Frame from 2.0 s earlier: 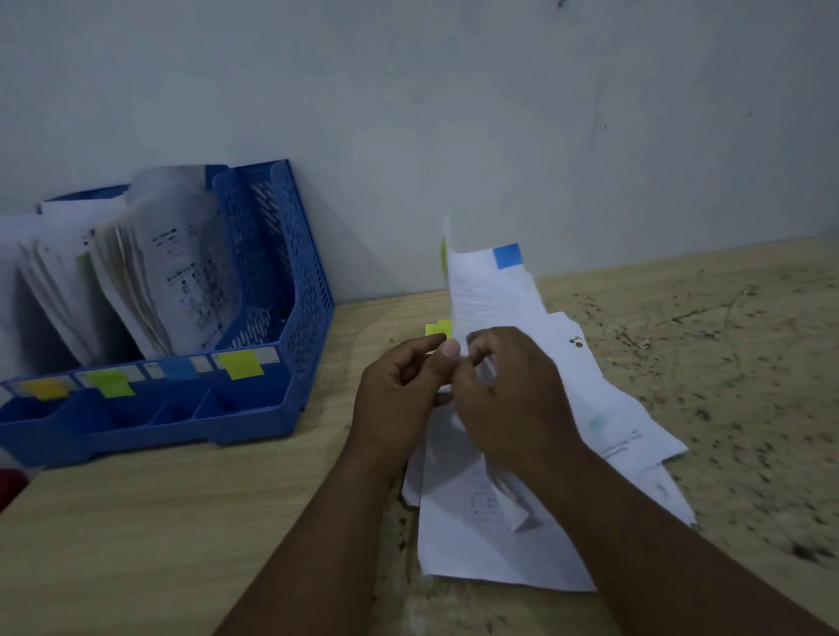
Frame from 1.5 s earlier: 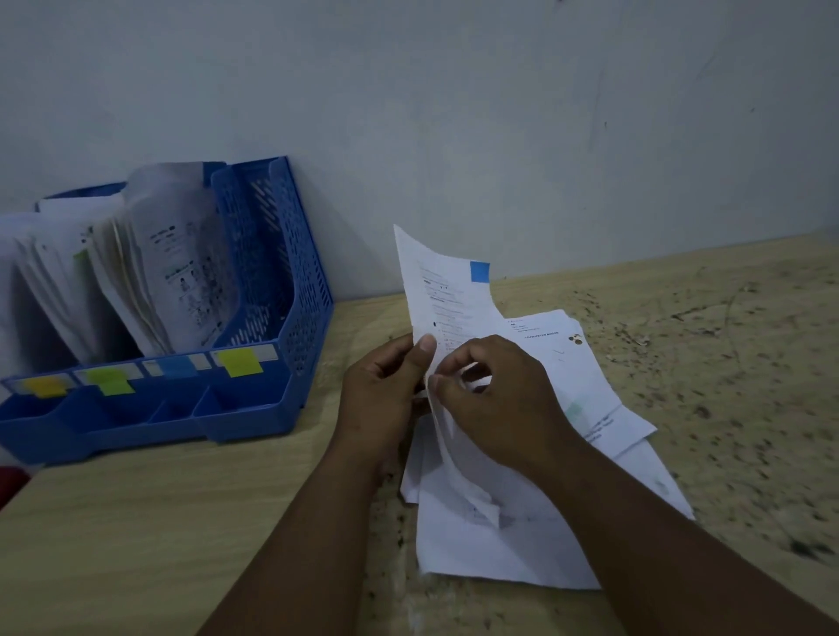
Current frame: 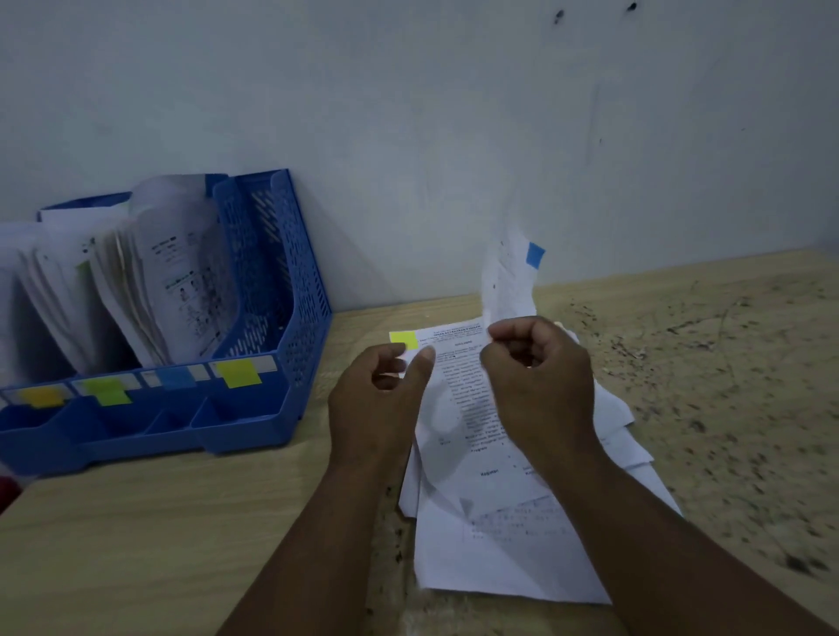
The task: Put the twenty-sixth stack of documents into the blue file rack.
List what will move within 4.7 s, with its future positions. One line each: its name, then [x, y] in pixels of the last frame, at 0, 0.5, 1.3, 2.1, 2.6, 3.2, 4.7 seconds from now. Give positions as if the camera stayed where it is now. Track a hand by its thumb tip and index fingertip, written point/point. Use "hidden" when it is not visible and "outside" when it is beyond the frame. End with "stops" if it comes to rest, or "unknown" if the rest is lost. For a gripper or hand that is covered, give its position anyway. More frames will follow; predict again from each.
printed document with blue tab: [509, 302] [413, 317] [132, 170] [142, 210] [164, 233] [158, 231] [158, 245]
left hand: [431, 351]/[411, 346] [382, 338]/[398, 326] [91, 219]/[94, 193] [105, 247]/[110, 237] [177, 309]/[188, 321] [144, 285]/[158, 287] [122, 315]/[138, 315]
right hand: [490, 347]/[492, 336] [417, 374]/[423, 347] [147, 255]/[186, 217] [142, 253]/[150, 265] [128, 248]/[174, 235] [131, 252]/[167, 236] [107, 260]/[172, 264]

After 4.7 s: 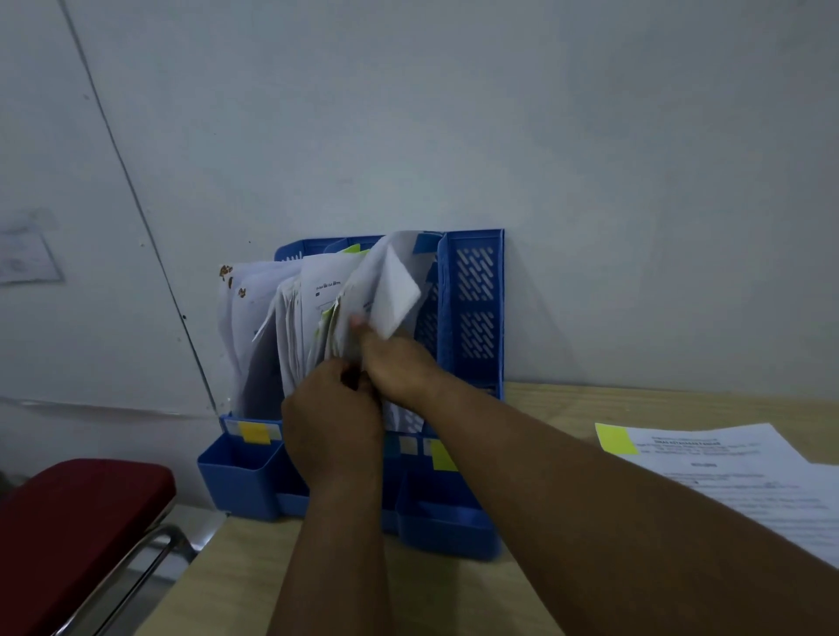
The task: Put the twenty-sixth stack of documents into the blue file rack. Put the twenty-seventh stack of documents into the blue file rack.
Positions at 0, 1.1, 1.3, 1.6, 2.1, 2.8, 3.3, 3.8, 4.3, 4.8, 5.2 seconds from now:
printed document with blue tab: [387, 299] [400, 322] stops
densely typed document with yellow tab: [734, 485] [734, 485] [734, 485] [760, 524] [772, 533] [755, 556] [735, 552] [697, 478] [656, 442] [640, 406] [638, 395]
left hand: [351, 370]/[362, 371] [656, 528]/[626, 520] [690, 520]/[683, 569] [709, 532]/[724, 563] [738, 539]/[740, 532] [741, 533]/[729, 521] [695, 543]/[705, 519] [694, 512]/[686, 482] [648, 484]/[646, 465] [622, 469]/[629, 456] [649, 459]/[629, 435]
right hand: [349, 311]/[383, 316] [726, 568]/[739, 525] [732, 620]/[732, 557] [722, 611]/[751, 590] [736, 551]/[726, 575] [740, 555]/[743, 557] [747, 566]/[754, 554] [770, 521]/[835, 485] outside outside [827, 477]/outside

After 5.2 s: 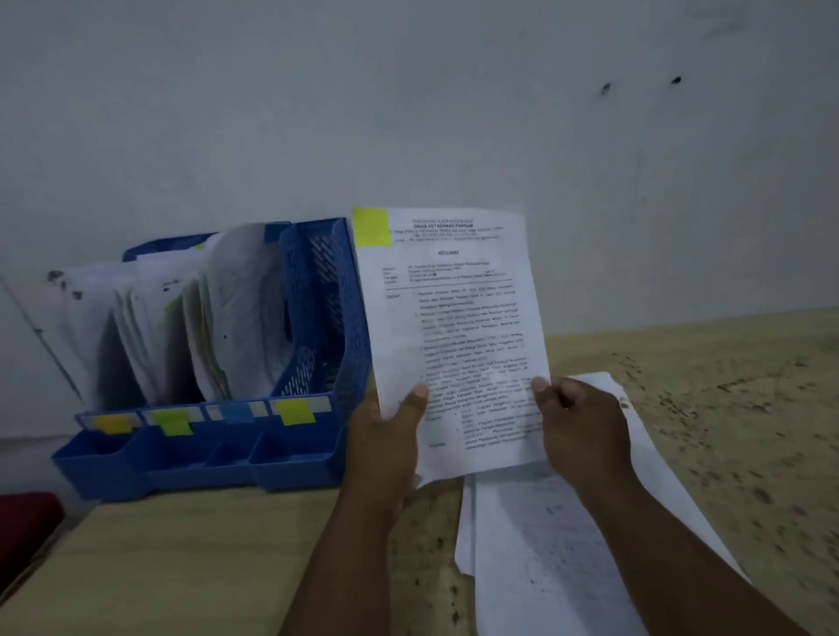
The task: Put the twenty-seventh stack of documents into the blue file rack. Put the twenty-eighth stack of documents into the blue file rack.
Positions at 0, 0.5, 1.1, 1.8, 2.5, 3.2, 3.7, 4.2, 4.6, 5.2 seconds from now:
densely typed document with yellow tab: [456, 344] [340, 282] [252, 238] [302, 270] [298, 288] [293, 313] stops
stained worksheet with yellow tab: [551, 518] [551, 518] [551, 518] [551, 518] [551, 518] [551, 518] [551, 518] [551, 518] [551, 518] [606, 527]
left hand: [421, 382]/[417, 369] [309, 335]/[310, 330] [222, 303]/[224, 276] [293, 345]/[305, 355] [279, 349]/[289, 374] [293, 350]/[228, 322] [474, 409]/[452, 396] [496, 458]/[482, 432] [490, 446]/[479, 433] [490, 443]/[484, 440]
right hand: [539, 376]/[544, 414] [422, 345]/[439, 307] [300, 326]/[313, 288] [271, 295]/[288, 287] [258, 321]/[286, 293] [287, 350]/[308, 319] [483, 429]/[488, 399] [502, 481]/[528, 455] [475, 507]/[525, 494] [486, 503]/[521, 517]

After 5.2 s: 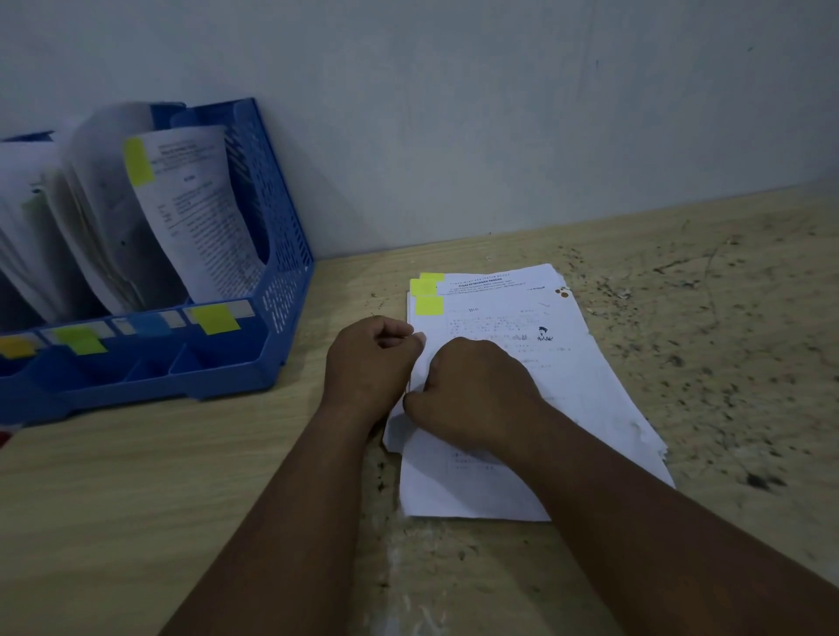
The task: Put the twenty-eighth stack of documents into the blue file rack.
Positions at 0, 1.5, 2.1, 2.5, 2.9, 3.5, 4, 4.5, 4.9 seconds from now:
stained worksheet with yellow tab: [518, 393] [458, 322] [389, 285] [137, 146] [51, 80] [107, 166] [135, 160] [194, 187] [178, 165]
left hand: [422, 334]/[417, 333] [394, 302]/[400, 298] [351, 289]/[351, 280] [155, 210]/[151, 206] [108, 190]/[90, 165] [158, 237]/[139, 231] [177, 264]/[181, 260] [213, 270]/[195, 259] [215, 280]/[195, 265]
right hand: [412, 388]/[444, 396] [440, 316]/[457, 302] [447, 283]/[464, 246] [302, 285]/[310, 226] [183, 261]/[180, 209] [180, 232]/[186, 217] [151, 240]/[186, 211] [223, 224]/[214, 213] [166, 217]/[197, 179]

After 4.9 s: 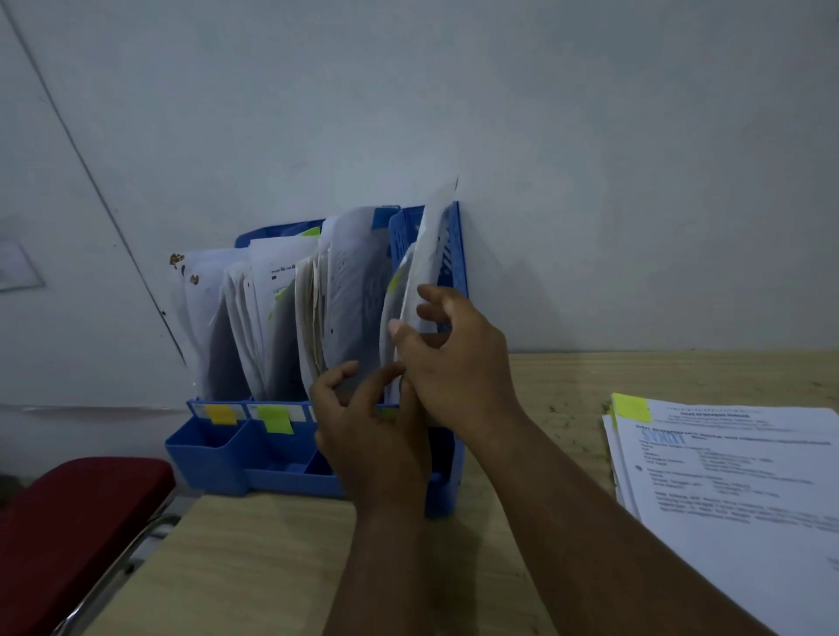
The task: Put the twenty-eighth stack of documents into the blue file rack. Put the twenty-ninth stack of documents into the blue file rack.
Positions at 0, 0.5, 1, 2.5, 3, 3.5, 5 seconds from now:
stained worksheet with yellow tab: [426, 275] [406, 276] [411, 288] [372, 282] stops
blue-stamped letter with yellow tab: [741, 498] [741, 498] [741, 498] [754, 512] [747, 523] [779, 472] [398, 163]
left hand: [416, 384]/[403, 367] [403, 386]/[400, 365] [398, 386]/[385, 380] [665, 510]/[646, 478] [665, 501]/[651, 486] [682, 449]/[673, 503] [378, 251]/[376, 246]
right hand: [393, 320]/[421, 281] [395, 335]/[402, 369] [367, 356]/[398, 328] outside/[698, 530] outside/[715, 609] [744, 494]/[766, 512] [413, 271]/[432, 234]

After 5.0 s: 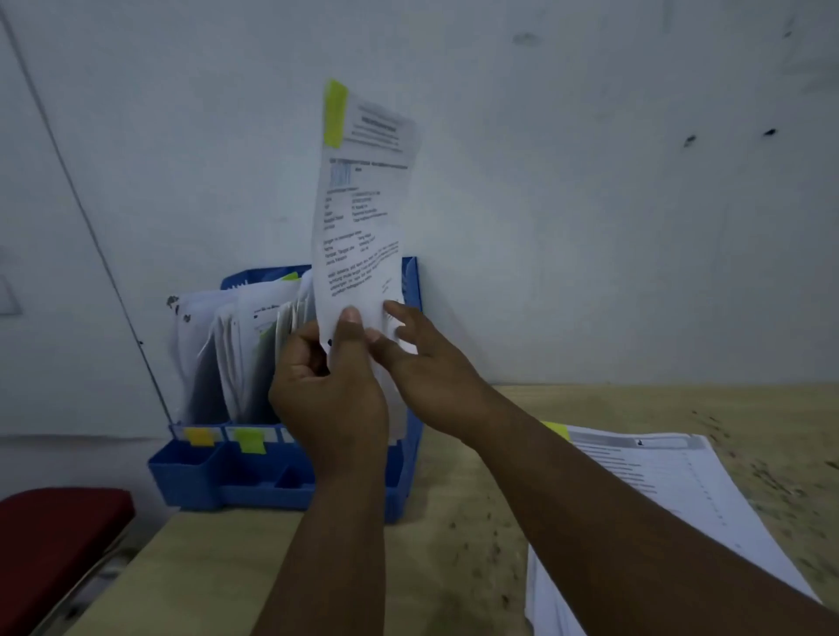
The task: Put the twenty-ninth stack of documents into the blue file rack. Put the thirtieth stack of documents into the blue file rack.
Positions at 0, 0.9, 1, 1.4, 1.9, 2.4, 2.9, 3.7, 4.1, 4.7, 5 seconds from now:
blue-stamped letter with yellow tab: [363, 236] [385, 306] [383, 312] [393, 320] [385, 317] [366, 323] [356, 331] [378, 351] stops
contents page with yellow tab: [675, 511] [675, 511] [675, 511] [675, 511] [675, 511] [675, 511] [675, 511] [675, 511] [675, 511] [682, 547] [673, 544]
left hand: [342, 311]/[341, 308] [374, 348]/[384, 356] [365, 365]/[386, 367] [384, 405]/[384, 372] [372, 377]/[378, 382] [343, 367]/[349, 390] [342, 363]/[341, 392] [362, 345]/[323, 365] [535, 433]/[510, 431] [576, 528]/[565, 499] [582, 532]/[567, 507]
right hand: [368, 324]/[386, 293] [382, 359]/[375, 335] [376, 344]/[377, 322] [390, 334]/[388, 333] [374, 347]/[379, 368] [354, 353]/[350, 353] [371, 370]/[372, 361] [441, 386]/[437, 372] [535, 456]/[538, 431] [572, 601]/[581, 525] [575, 557]/[586, 504]

